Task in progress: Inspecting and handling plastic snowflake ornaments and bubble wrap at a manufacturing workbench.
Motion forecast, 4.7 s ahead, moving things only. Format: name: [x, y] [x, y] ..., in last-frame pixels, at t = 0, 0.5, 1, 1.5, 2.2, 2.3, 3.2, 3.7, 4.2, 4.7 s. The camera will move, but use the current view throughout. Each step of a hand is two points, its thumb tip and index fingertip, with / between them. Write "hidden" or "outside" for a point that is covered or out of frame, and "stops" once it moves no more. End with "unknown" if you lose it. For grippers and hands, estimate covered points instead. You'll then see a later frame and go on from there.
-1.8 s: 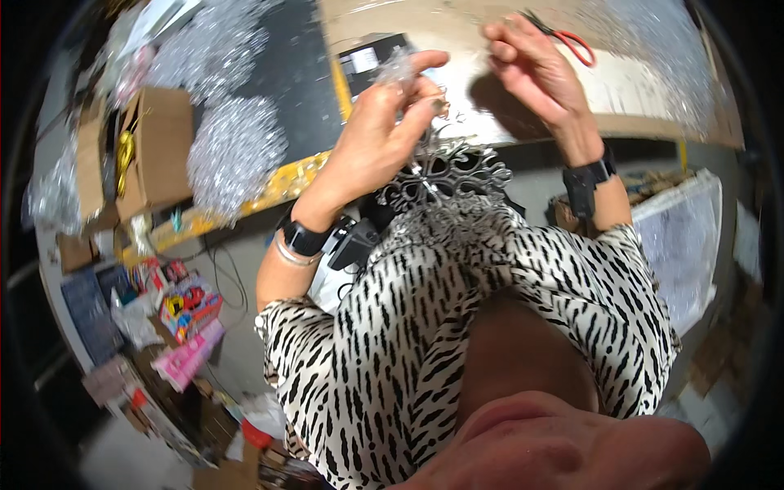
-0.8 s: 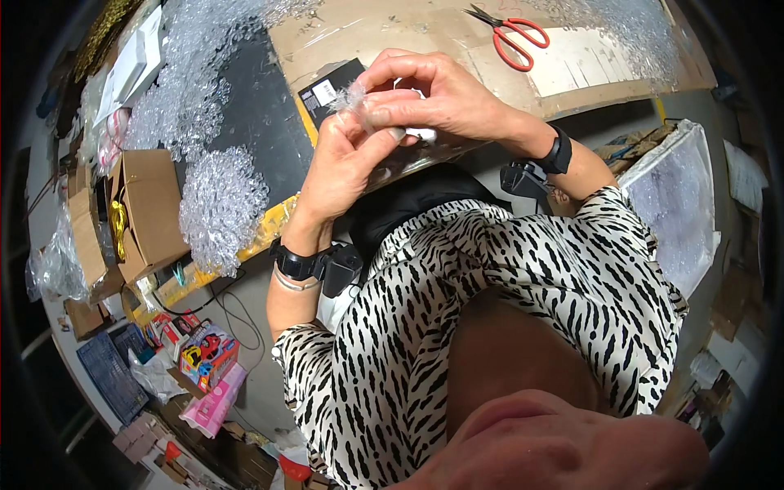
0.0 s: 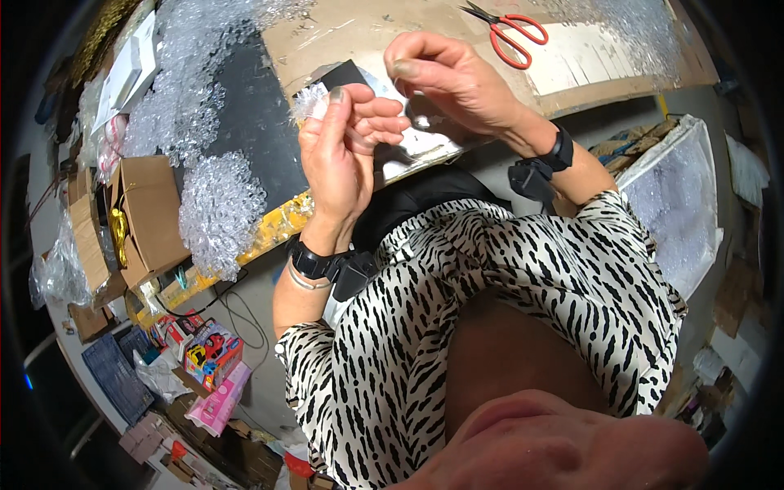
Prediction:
clear plastic snowflake ornament: hidden [225, 18] [233, 14] [387, 163] [363, 122] [362, 119] [379, 119] [397, 125] [410, 175] [396, 174]
bundle of thin white strings: [309, 102] [210, 31] [165, 44] [282, 136] [254, 146] [252, 147] [270, 133] [344, 135] [327, 120] [345, 120]
left hand: [333, 96]/[369, 97] [223, 38]/[214, 27] [183, 28]/[180, 21] [338, 145]/[337, 128] [281, 127]/[288, 118] [279, 127]/[285, 117] [302, 121]/[303, 107] [403, 143]/[389, 95] [383, 130]/[385, 112] [392, 129]/[396, 128]
right hand: [402, 70]/[399, 77] [454, 89]/[448, 88] [457, 103]/[446, 105] [423, 135]/[411, 131] [455, 113]/[433, 88] [453, 114]/[432, 90] [449, 111]/[430, 88] [431, 113]/[409, 107] [419, 127]/[396, 67] [407, 132]/[386, 96]

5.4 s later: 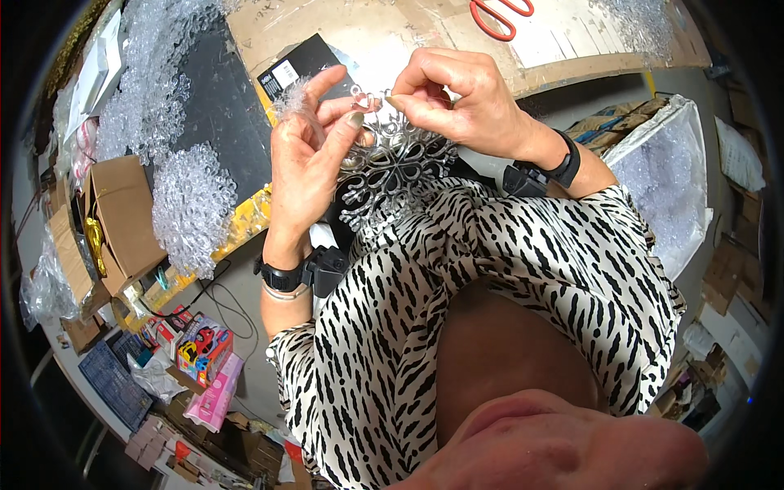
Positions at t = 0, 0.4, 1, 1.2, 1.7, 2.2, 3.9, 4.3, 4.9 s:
clear plastic snowflake ornament: [396, 162] [394, 166] [390, 161] [390, 161] [394, 162] [399, 160] [401, 155] [398, 154] [390, 184]
bundle of thin white strings: [295, 102] [296, 105] [299, 99] [298, 99] [309, 95] [323, 86] [319, 58] [319, 60] [322, 82]
left hand: [356, 114]/[360, 91] [361, 119]/[355, 91] [370, 119]/[357, 82] [370, 120]/[357, 83] [375, 124]/[369, 83] [373, 95]/[389, 85] [376, 72]/[381, 73] [375, 72]/[383, 63] [374, 99]/[382, 99]
right hand: [406, 97]/[411, 96] [396, 102]/[401, 100] [397, 106]/[403, 99] [403, 107]/[407, 102] [399, 102]/[406, 96] [400, 95]/[408, 92] [385, 69]/[394, 83] [384, 47]/[384, 65] [403, 103]/[406, 106]

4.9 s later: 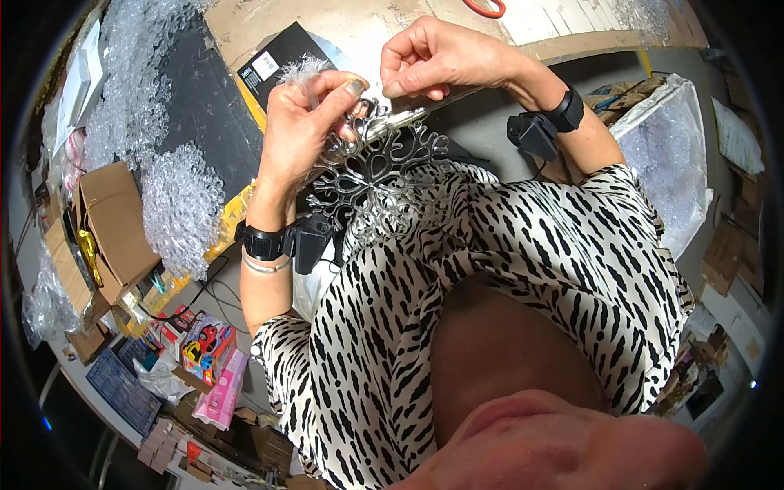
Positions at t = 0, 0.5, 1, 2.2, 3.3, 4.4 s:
clear plastic snowflake ornament: [380, 175] [383, 177] [386, 178] [386, 169] [390, 164] [391, 164]
bundle of thin white strings: [303, 72] [298, 78] [294, 77] [294, 69] [288, 80] [284, 70]
left hand: [358, 86]/[368, 85] [355, 85]/[368, 85] [351, 80]/[362, 81] [340, 76]/[353, 74] [342, 77]/[350, 76] [351, 79]/[348, 59]
right hand: [390, 89]/[394, 91] [398, 48]/[407, 61] [409, 30]/[373, 59] [389, 92]/[401, 111] [376, 66]/[353, 77] [366, 74]/[354, 84]

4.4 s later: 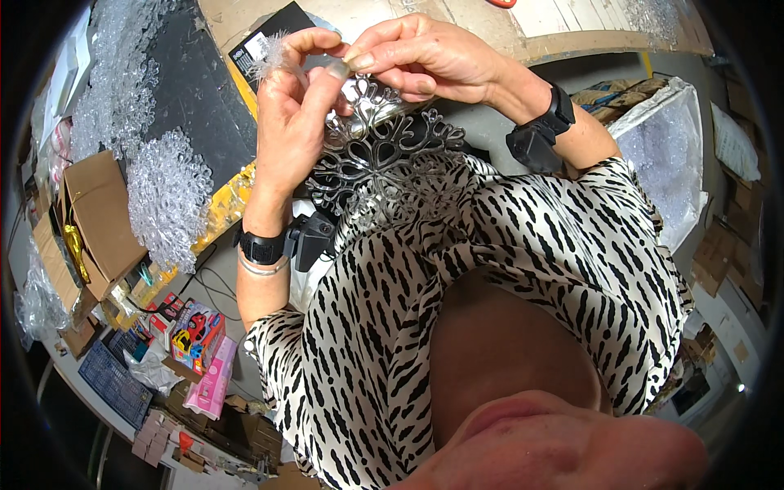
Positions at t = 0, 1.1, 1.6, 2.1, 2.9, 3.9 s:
clear plastic snowflake ornament: [385, 157] [159, 216] [164, 202] stops
bundle of thin white strings: [272, 56] [73, 212] [179, 133] [286, 58] [257, 70] [252, 73]
left hand: [345, 66]/[342, 45] [113, 187]/[100, 160] [239, 127]/[237, 79] [353, 84]/[372, 58] [305, 57]/[350, 53] [302, 53]/[334, 44]
right hand: [361, 61]/[348, 71] outside [348, 40]/[331, 40] [325, 45]/[318, 47] [345, 33]/[327, 35] [342, 42]/[326, 40]

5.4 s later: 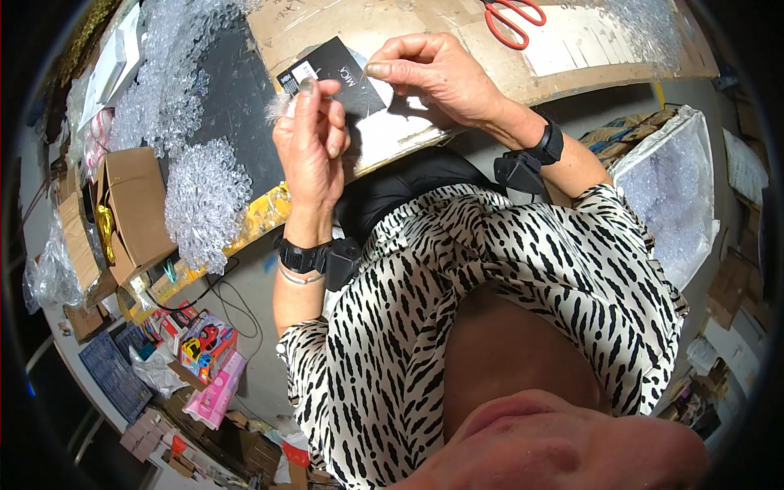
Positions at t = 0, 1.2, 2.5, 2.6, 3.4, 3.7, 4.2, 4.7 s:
clear plastic snowflake ornament: hidden hidden hidden hidden hidden hidden [172, 88] [146, 94]
bundle of thin white strings: [281, 108] [279, 118] [332, 88] [337, 89] [109, 116] [125, 97] [86, 135] [45, 193]
left hand: [307, 87]/[342, 83] [330, 101]/[342, 99] [401, 108]/[377, 51] [399, 110]/[377, 56] [132, 98]/[127, 106] [157, 64]/[138, 76] [135, 59]/[126, 69] [54, 138]/[65, 131]
right hand: [375, 75]/[368, 76] [374, 89]/[363, 88] [392, 152]/[376, 136] [393, 151]/[381, 138] [429, 101]/[428, 108] [429, 106]/[428, 112] [433, 103]/[432, 110] [431, 94]/[431, 103]

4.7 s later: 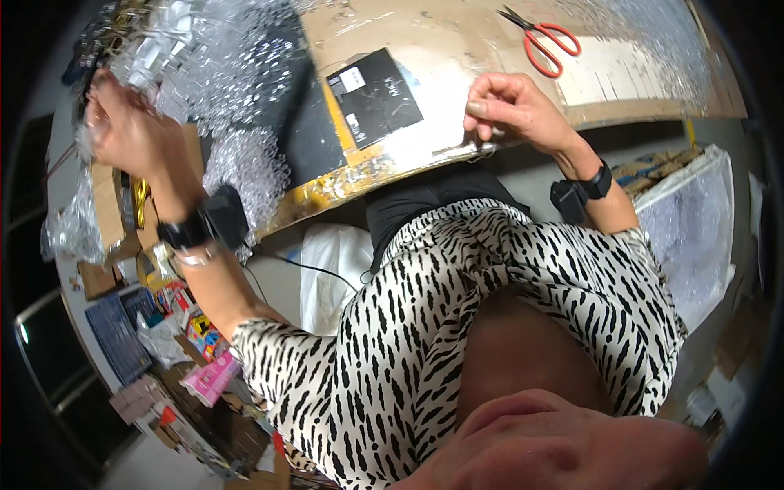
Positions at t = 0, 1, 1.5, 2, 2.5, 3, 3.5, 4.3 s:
clear plastic snowflake ornament: [202, 67] [421, 119] [411, 110] [423, 92] [411, 62] [411, 63] [407, 64] [391, 75]
bundle of thin white strings: [86, 140] [304, 128] [306, 128] [320, 119] [318, 118] [312, 111] [432, 88] [446, 78]
left hand: [104, 90]/[117, 86] [351, 110]/[356, 101] [334, 107]/[341, 102] [338, 104]/[354, 95] [346, 98]/[353, 88] [349, 92]/[347, 81] [490, 110]/[470, 56] [495, 106]/[479, 62]
right hand: [471, 105]/[469, 114] [474, 84]/[463, 93] [471, 79]/[456, 83] [462, 56]/[455, 59] [467, 44]/[457, 50] [454, 40]/[449, 45] [421, 38]/[416, 41] [417, 53]/[411, 46]

